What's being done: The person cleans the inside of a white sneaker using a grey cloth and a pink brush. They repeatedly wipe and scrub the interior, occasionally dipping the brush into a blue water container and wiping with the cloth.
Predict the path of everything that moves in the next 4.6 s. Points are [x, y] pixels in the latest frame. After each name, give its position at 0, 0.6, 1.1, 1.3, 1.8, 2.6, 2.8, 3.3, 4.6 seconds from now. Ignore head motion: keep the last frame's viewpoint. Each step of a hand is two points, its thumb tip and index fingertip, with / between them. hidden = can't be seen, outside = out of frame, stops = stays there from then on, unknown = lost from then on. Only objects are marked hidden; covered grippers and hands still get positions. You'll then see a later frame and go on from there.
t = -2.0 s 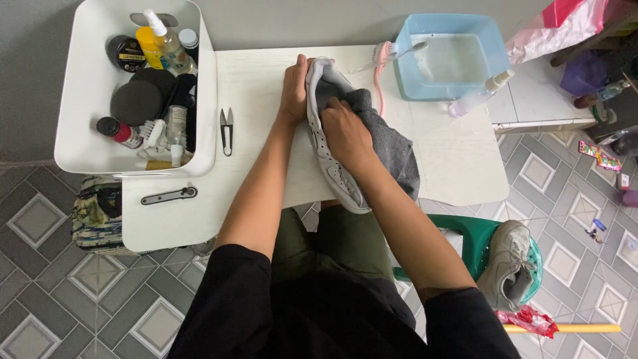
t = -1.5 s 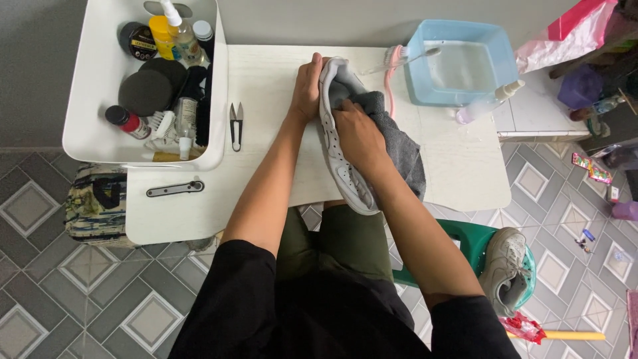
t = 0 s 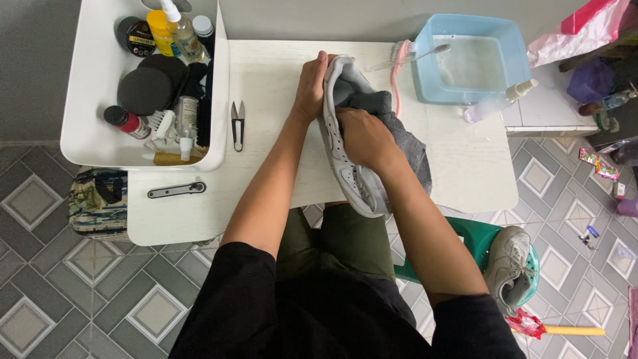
right hand: [358, 132]/[341, 138] [354, 134]/[337, 134] [358, 143]/[347, 149] [343, 136]/[328, 104] [341, 120]/[324, 96] [347, 124]/[325, 99] [348, 125]/[327, 94] [342, 120]/[326, 92] [343, 121]/[330, 93]

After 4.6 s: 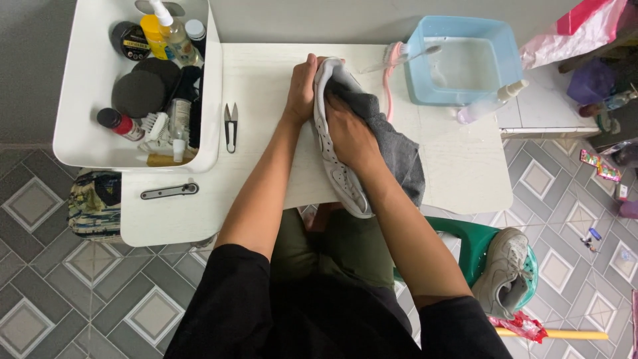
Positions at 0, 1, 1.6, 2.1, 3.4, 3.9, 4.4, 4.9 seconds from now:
left hand: [312, 54]/[346, 64] [312, 54]/[346, 64] [313, 53]/[345, 67] [312, 55]/[345, 64] [315, 52]/[318, 83] [311, 48]/[340, 67] [327, 51]/[340, 74] [328, 59]/[343, 78]
right hand: [333, 121]/[320, 94] [336, 121]/[316, 98] [337, 122]/[324, 90] [337, 121]/[319, 91] [328, 132]/[316, 96] [343, 138]/[328, 104] [348, 141]/[339, 112] [330, 127]/[313, 98]

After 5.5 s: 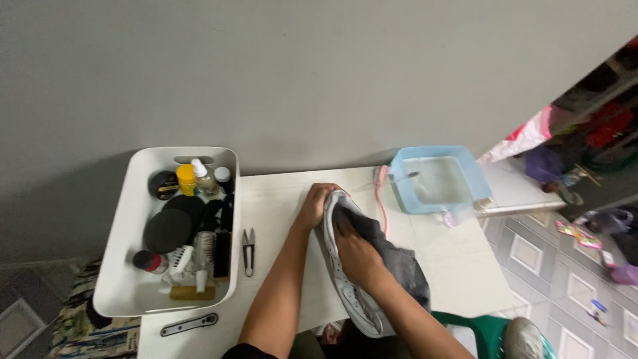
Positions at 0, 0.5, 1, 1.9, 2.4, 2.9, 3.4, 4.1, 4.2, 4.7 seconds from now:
white sneaker: [339, 267] [342, 265] [346, 263] [355, 260] stops
grey cloth: [393, 259] [398, 258] [398, 256] [392, 256] [416, 261] [429, 277] stops
pink brush: [379, 197] [379, 197] [379, 197] [379, 197] [379, 197] [382, 200] [401, 235] [430, 237] [428, 239] [447, 242]
right hand: [347, 250]/[330, 218] [342, 248]/[341, 258] [351, 258]/[353, 269] [384, 273]/[371, 276] [435, 253]/[421, 231] [391, 247]/[388, 233] [413, 253]/[402, 251] [441, 286]/[439, 282] [440, 290]/[438, 286] [460, 286]/[439, 261]

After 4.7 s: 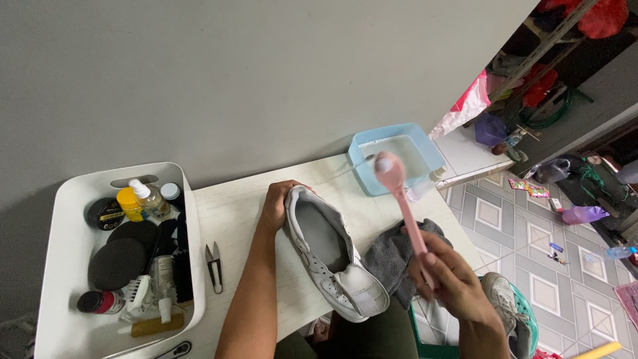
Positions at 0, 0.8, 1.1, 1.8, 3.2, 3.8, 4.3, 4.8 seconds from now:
pink brush: [408, 217] [446, 245] [408, 249] [339, 244] [407, 176] [435, 192] [334, 245] [377, 231]
right hand: [426, 258]/[403, 238] [431, 237]/[418, 245] [395, 244]/[385, 238] [330, 233]/[321, 239] [395, 163]/[400, 164] [431, 184]/[420, 185] [319, 246]/[309, 254] [410, 229]/[383, 226]

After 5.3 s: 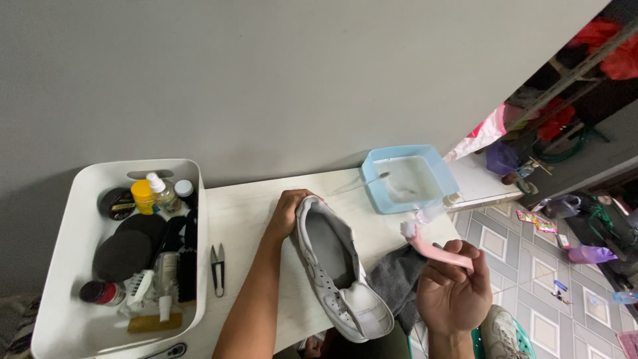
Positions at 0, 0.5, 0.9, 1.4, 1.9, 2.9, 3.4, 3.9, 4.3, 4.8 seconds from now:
pink brush: [437, 253] [381, 264] [380, 263] [355, 251] [337, 254] [330, 252] [341, 243] [361, 240] [361, 269] [365, 276]
right hand: [479, 254]/[474, 257] [384, 273]/[377, 270] [374, 268]/[376, 259] [338, 262]/[356, 271] [317, 255]/[345, 266] [312, 249]/[327, 268] [337, 238]/[337, 247] [362, 257]/[371, 239] [359, 296]/[363, 263] [386, 306]/[383, 285]

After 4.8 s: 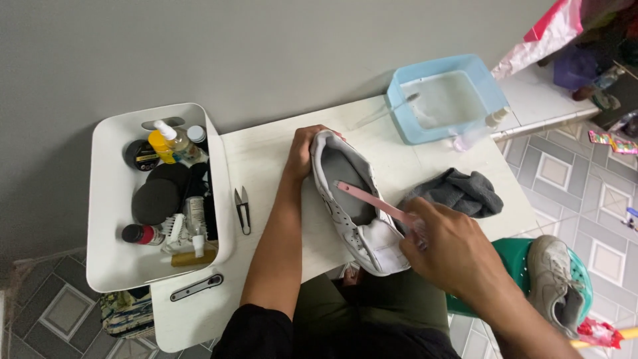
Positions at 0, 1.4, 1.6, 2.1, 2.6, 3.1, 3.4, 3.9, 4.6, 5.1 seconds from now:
pink brush: [384, 207] [362, 190] [352, 202] [354, 199] [350, 191] [354, 187] [360, 179] [359, 183] [354, 194] [361, 180]
left hand: [317, 130]/[342, 139] [314, 131]/[337, 138] [312, 129]/[335, 137] [314, 126]/[334, 143] [306, 121]/[331, 142] [314, 127]/[333, 143] [312, 134]/[336, 137] [313, 130]/[335, 137] stops
right hand: [408, 237]/[405, 216] [375, 216]/[369, 195] [365, 221]/[357, 205] [367, 221]/[361, 208] [365, 217]/[359, 204] [372, 216]/[362, 200] [374, 199]/[375, 186] [371, 209]/[371, 192] [369, 215]/[365, 201] [384, 208]/[372, 193]

